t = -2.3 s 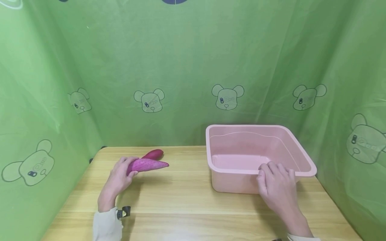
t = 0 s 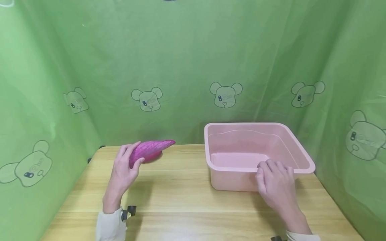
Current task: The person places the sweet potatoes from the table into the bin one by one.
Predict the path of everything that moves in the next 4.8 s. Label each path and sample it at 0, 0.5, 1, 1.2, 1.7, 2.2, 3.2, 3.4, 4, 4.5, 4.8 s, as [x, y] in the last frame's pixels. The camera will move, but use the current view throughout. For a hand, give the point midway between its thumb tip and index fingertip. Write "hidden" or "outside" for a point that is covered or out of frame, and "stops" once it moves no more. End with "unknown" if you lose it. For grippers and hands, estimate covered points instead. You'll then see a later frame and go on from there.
long purple sweet potato: [150, 149] [151, 148] [152, 149] [154, 149] [157, 149] [159, 149] [168, 150] [170, 149] [175, 151] [179, 152] [180, 152]
left hand: [152, 150] [154, 150] [156, 150] [158, 150] [160, 150] [161, 150] [169, 150] [172, 150] [177, 151] [181, 153] [183, 153]

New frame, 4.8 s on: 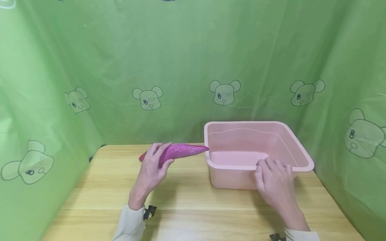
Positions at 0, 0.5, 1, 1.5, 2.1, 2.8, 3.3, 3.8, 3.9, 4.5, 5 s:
long purple sweet potato: [180, 151] [182, 150] [187, 150] [194, 149] [204, 148] [213, 146] [218, 144] [223, 143] [225, 142] [235, 141] [244, 141]
left hand: [182, 152] [185, 151] [189, 150] [195, 149] [203, 147] [211, 145] [215, 143] [220, 141] [222, 141] [232, 138] [241, 138]

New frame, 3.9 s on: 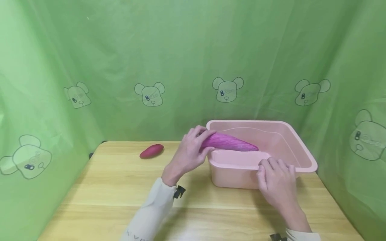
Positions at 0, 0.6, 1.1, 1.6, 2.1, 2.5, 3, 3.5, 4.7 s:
long purple sweet potato: [227, 141] [238, 140] [247, 140] [250, 142] [246, 147] [241, 154] [238, 159] [237, 151] [237, 151]
left hand: [224, 140] [235, 137] [244, 137] [250, 137] [248, 143] [246, 150] [242, 147] [239, 144] [220, 141]

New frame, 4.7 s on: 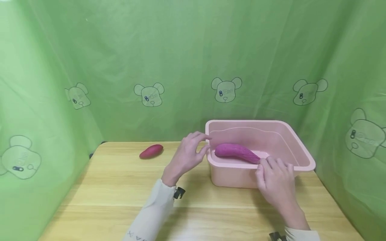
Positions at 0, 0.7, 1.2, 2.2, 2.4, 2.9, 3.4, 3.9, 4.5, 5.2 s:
left hand: [219, 142] [208, 143] [201, 144] [192, 143] [190, 143] [185, 143] [181, 143] [178, 145] [172, 145] [168, 145]

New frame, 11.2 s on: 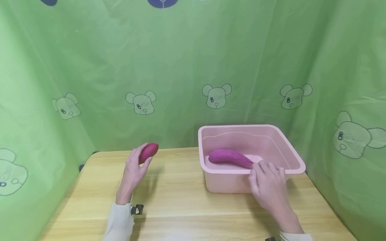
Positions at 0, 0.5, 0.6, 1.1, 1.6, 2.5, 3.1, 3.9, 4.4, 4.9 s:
small dark red sweet potato: [148, 153] [147, 153] [147, 153] [147, 152] [150, 152] [153, 152] [158, 153] [162, 151] [167, 149] [173, 148]
left hand: [160, 150] [159, 151] [159, 150] [160, 149] [163, 149] [166, 150] [171, 151] [175, 149] [180, 147] [185, 146]

